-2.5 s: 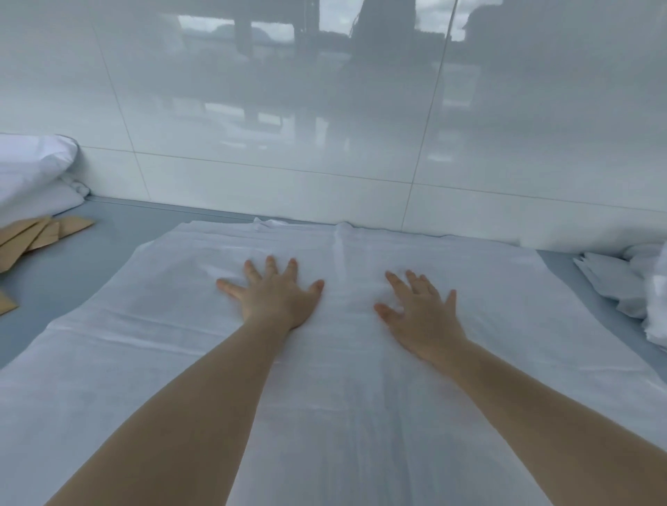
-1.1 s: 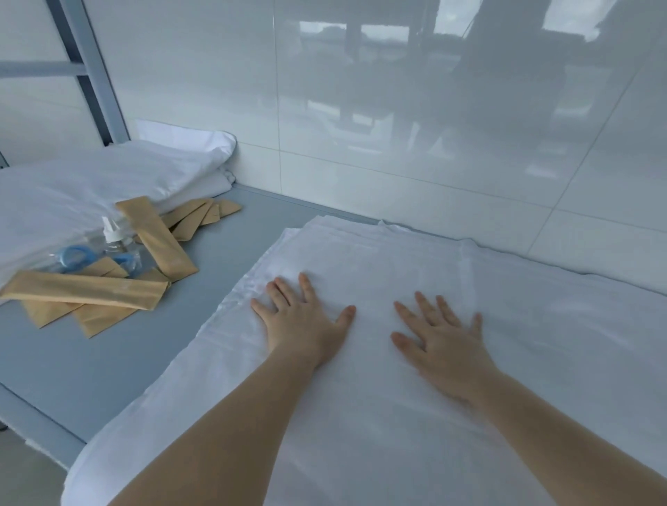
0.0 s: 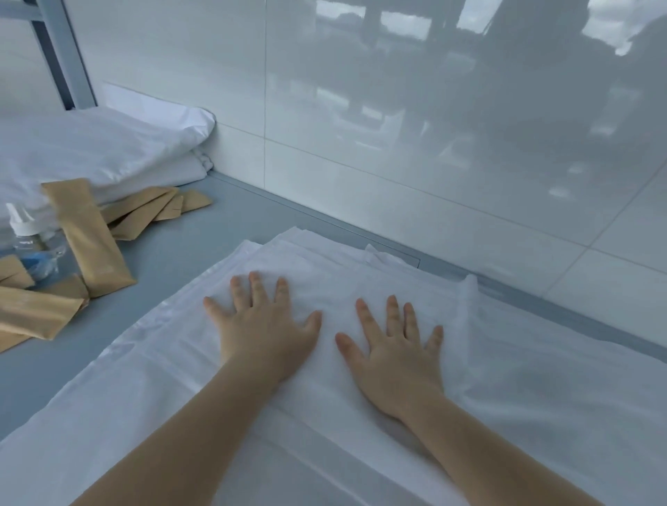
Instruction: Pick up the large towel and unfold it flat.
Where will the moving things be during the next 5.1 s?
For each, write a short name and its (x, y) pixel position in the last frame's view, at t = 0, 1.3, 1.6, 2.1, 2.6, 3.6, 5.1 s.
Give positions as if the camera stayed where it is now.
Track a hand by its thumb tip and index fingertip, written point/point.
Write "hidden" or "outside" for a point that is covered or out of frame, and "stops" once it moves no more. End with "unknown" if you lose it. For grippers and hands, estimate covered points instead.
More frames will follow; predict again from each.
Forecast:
large white towel: (386, 459) (387, 440) (390, 440) (386, 443) (373, 432) (444, 495) (444, 495)
left hand: (314, 306)/(282, 273) (299, 308)/(283, 289) (299, 308)/(283, 291) (305, 311)/(284, 279) (302, 310)/(281, 278) (311, 301)/(290, 278) (550, 425)/(536, 380)
right hand: (344, 335)/(361, 296) (373, 265)/(387, 268) (374, 259)/(381, 261) (334, 250)/(345, 237) (330, 239)/(334, 230) (477, 335)/(478, 307) outside

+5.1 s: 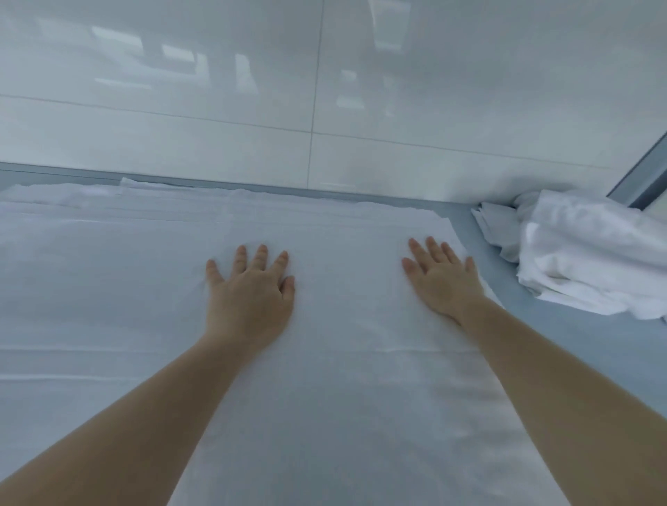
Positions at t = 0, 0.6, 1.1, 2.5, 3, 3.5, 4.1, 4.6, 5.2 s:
large white towel: (261, 370) (261, 370) (261, 370) (261, 370) (259, 361) (230, 326) (188, 373) stops
left hand: (287, 275)/(282, 248) (289, 281)/(281, 269) (298, 395)/(266, 324) outside outside outside outside outside/(47, 425) outside/(31, 419)
right hand: (406, 260)/(413, 240) (384, 363)/(402, 318) (455, 348)/(468, 311) (187, 390)/(221, 331) (198, 374)/(248, 324) (206, 323)/(252, 285) (32, 465)/(117, 374) (56, 451)/(122, 375) (382, 441)/(413, 393)

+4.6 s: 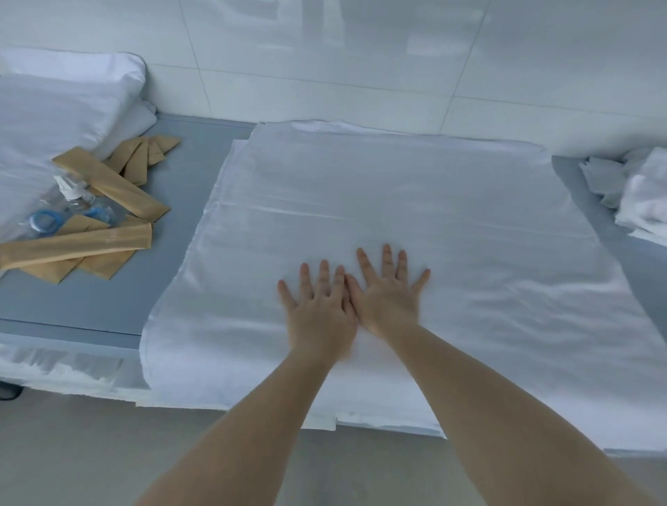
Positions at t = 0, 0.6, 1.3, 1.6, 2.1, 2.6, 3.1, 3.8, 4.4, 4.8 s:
large white towel: (396, 250) (396, 250) (396, 250) (396, 250) (396, 250) (396, 250) (402, 246) (399, 239) (403, 231) (405, 237)
left hand: (348, 294)/(339, 264) (356, 293)/(333, 260) (243, 299)/(213, 274) (386, 337)/(368, 299) (393, 341)/(368, 299) (391, 344)/(367, 302) (359, 336)/(319, 292) (351, 282)/(318, 246) (328, 271)/(306, 239) (271, 285)/(258, 258)
right hand: (348, 274)/(362, 248) (507, 296)/(524, 278) (394, 306)/(405, 274) (397, 306)/(409, 276) (614, 376)/(640, 357) (591, 324)/(617, 306) (439, 345)/(470, 315) (433, 292)/(461, 268) (359, 301)/(372, 269) (358, 302)/(373, 270)

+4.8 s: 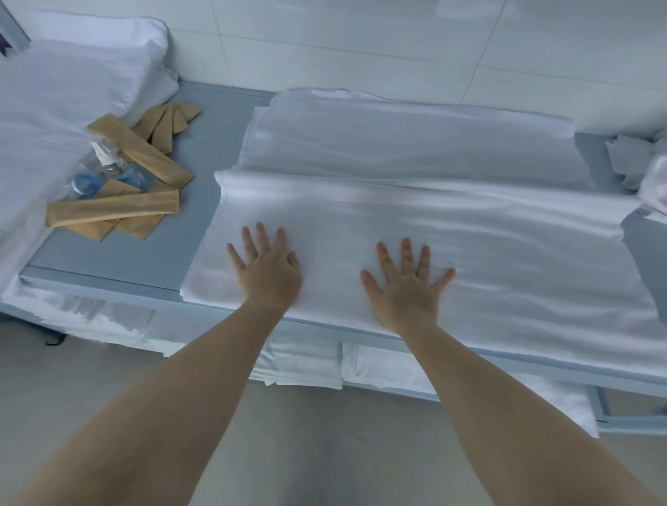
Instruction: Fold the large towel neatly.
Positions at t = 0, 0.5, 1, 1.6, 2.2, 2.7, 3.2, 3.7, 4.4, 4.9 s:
large white towel: (417, 209) (417, 209) (417, 209) (420, 225) (433, 263) (508, 342) (583, 345) (465, 250) (405, 238) (402, 236)
left hand: (288, 251)/(277, 226) (361, 283)/(338, 251) (356, 283)/(335, 251) (342, 339)/(353, 287) (316, 370)/(319, 364) (336, 383)/(313, 384) (472, 183)/(330, 188) (368, 115)/(326, 122) (339, 138)/(329, 152) (341, 151)/(332, 161)
right hand: (368, 270)/(384, 242) (537, 309)/(548, 285) (559, 305)/(573, 283) (507, 363)/(496, 320) (577, 433)/(559, 421) outside outside outside (491, 163)/(514, 175) (494, 169)/(505, 181)

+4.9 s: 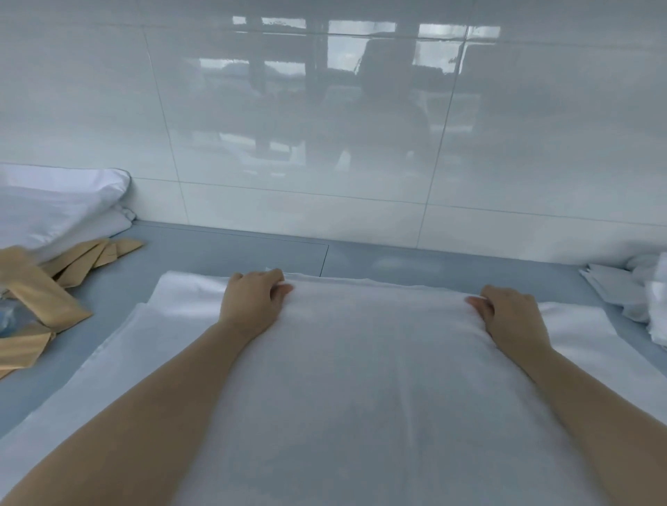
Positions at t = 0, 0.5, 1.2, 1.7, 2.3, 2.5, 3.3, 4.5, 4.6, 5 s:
large white towel: (370, 391) (368, 367) (372, 384) stops
left hand: (285, 281)/(274, 292) (293, 260)/(288, 272) (386, 299)/(388, 291) (391, 334)/(369, 302) (439, 430)/(419, 378) (454, 438)/(418, 376) (448, 324)/(427, 294) (413, 384)/(394, 342) (374, 398)/(353, 352) (286, 403)/(274, 353)
right hand: (472, 299)/(488, 313) (457, 279)/(471, 294) (390, 303)/(382, 291) (498, 335)/(506, 314) (442, 424)/(432, 379) (571, 433)/(559, 386) (548, 316)/(550, 299) (466, 411)/(462, 365) (467, 409)/(463, 367) (353, 398)/(368, 357)

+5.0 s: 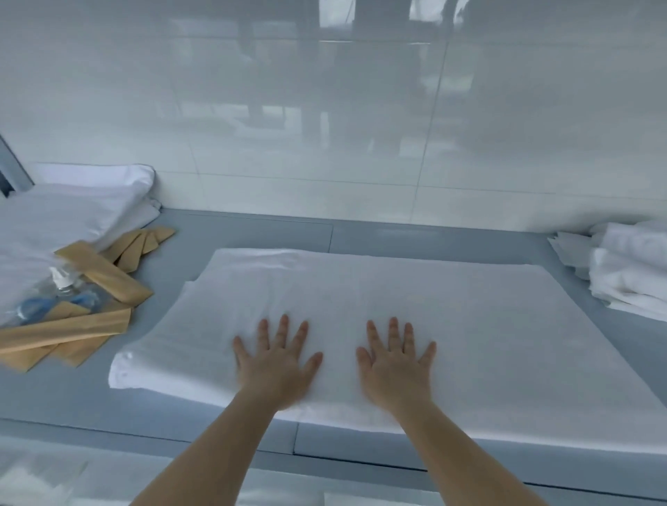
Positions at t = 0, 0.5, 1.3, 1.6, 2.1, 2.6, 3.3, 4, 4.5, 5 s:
large white towel: (380, 339) (380, 339) (380, 339) (380, 339) (380, 339) (380, 339) (380, 353) (420, 375) (413, 398) (386, 399)
left hand: (316, 349)/(303, 316) (187, 358)/(176, 328) (230, 337)/(216, 301) (235, 338)/(224, 303) (239, 340)/(229, 308) (261, 352)/(254, 327) (381, 398)/(362, 345) (363, 354)/(354, 321) (355, 356)/(345, 323) (344, 340)/(351, 311)
right hand: (363, 344)/(372, 316) (312, 339)/(315, 313) (199, 280)/(219, 261) (244, 272)/(254, 255) (259, 337)/(277, 306) (402, 379)/(425, 349) (389, 352)/(381, 317) (382, 348)/(397, 315) (381, 350)/(397, 319) (391, 346)/(409, 315)

